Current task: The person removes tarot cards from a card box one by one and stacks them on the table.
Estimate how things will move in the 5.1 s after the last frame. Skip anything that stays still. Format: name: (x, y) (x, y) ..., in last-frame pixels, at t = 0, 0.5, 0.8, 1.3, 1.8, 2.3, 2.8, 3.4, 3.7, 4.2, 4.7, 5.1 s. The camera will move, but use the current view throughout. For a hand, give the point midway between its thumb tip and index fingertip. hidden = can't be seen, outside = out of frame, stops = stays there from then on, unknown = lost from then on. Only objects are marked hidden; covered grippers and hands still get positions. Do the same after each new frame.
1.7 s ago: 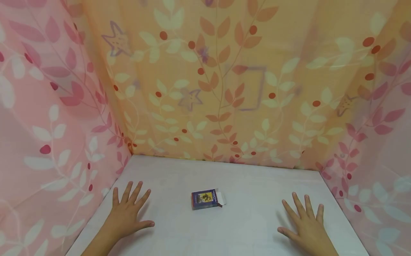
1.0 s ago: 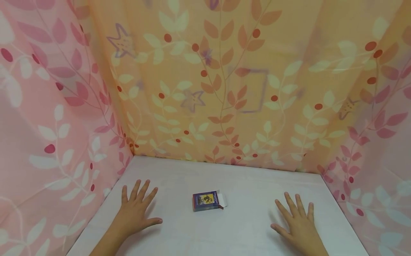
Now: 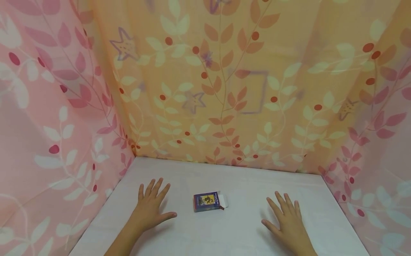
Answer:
left hand: (171, 201) (181, 200) (188, 199) (199, 201) (206, 201) (207, 201) (207, 202) (205, 203) (205, 201) (206, 201) (207, 204) (208, 207)
right hand: (265, 213) (256, 206) (252, 201) (241, 197) (235, 195) (232, 195) (232, 196) (232, 197) (233, 200) (233, 201) (230, 202) (230, 203)

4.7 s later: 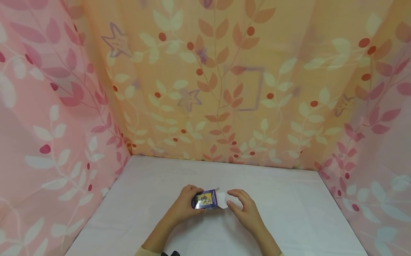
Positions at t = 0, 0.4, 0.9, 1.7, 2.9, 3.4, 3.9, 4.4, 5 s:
multicolored illustrated tarot card: hidden hidden hidden hidden hidden (220, 203) (221, 202) (224, 198) (231, 197)
left hand: (203, 202) (205, 205) (206, 208) (205, 210) (205, 209) (204, 209) (202, 209) (201, 206) (200, 206)
right hand: (226, 199) (226, 201) (224, 204) (219, 207) (219, 208) (221, 207) (225, 203) (234, 196) (243, 191)

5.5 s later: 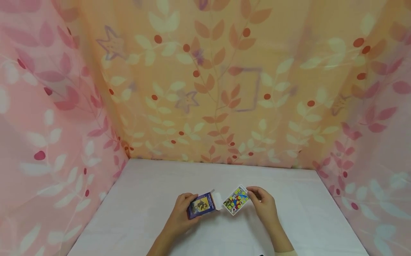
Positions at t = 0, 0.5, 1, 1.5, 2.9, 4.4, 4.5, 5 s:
right hand: (247, 191) (249, 191) (245, 189) (241, 188) (237, 189) (229, 200) (228, 200) (222, 204)

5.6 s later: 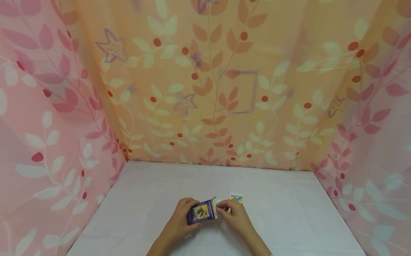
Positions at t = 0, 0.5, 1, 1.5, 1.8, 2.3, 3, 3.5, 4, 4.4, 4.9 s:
yellow tarot card with a figure: hidden hidden hidden (213, 206) (214, 207) (216, 205) (218, 202) (222, 200) (229, 199) (233, 201) (236, 200)
right hand: (216, 210) (213, 211) (213, 212) (213, 212) (216, 210) (220, 205) (225, 200) (232, 195) (240, 192) (243, 192) (244, 190)

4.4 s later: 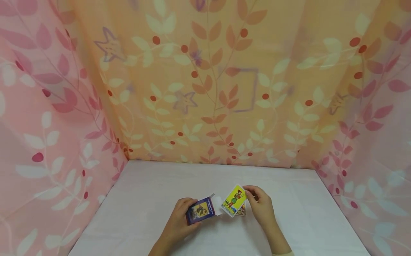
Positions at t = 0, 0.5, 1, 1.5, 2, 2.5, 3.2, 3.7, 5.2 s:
right hand: (244, 191) (245, 189) (243, 188) (240, 188) (239, 190) (238, 191) (241, 190) (233, 198) (216, 206)

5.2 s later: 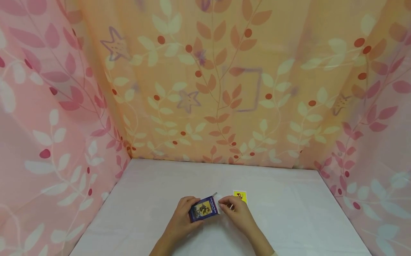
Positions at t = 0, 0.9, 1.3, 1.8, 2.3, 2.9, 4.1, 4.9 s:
white card with red logo: hidden hidden hidden (216, 205) (217, 206) (219, 204) (226, 199) (233, 197)
right hand: (218, 205) (215, 208) (215, 209) (216, 208) (220, 206) (225, 202) (236, 192) (243, 189)

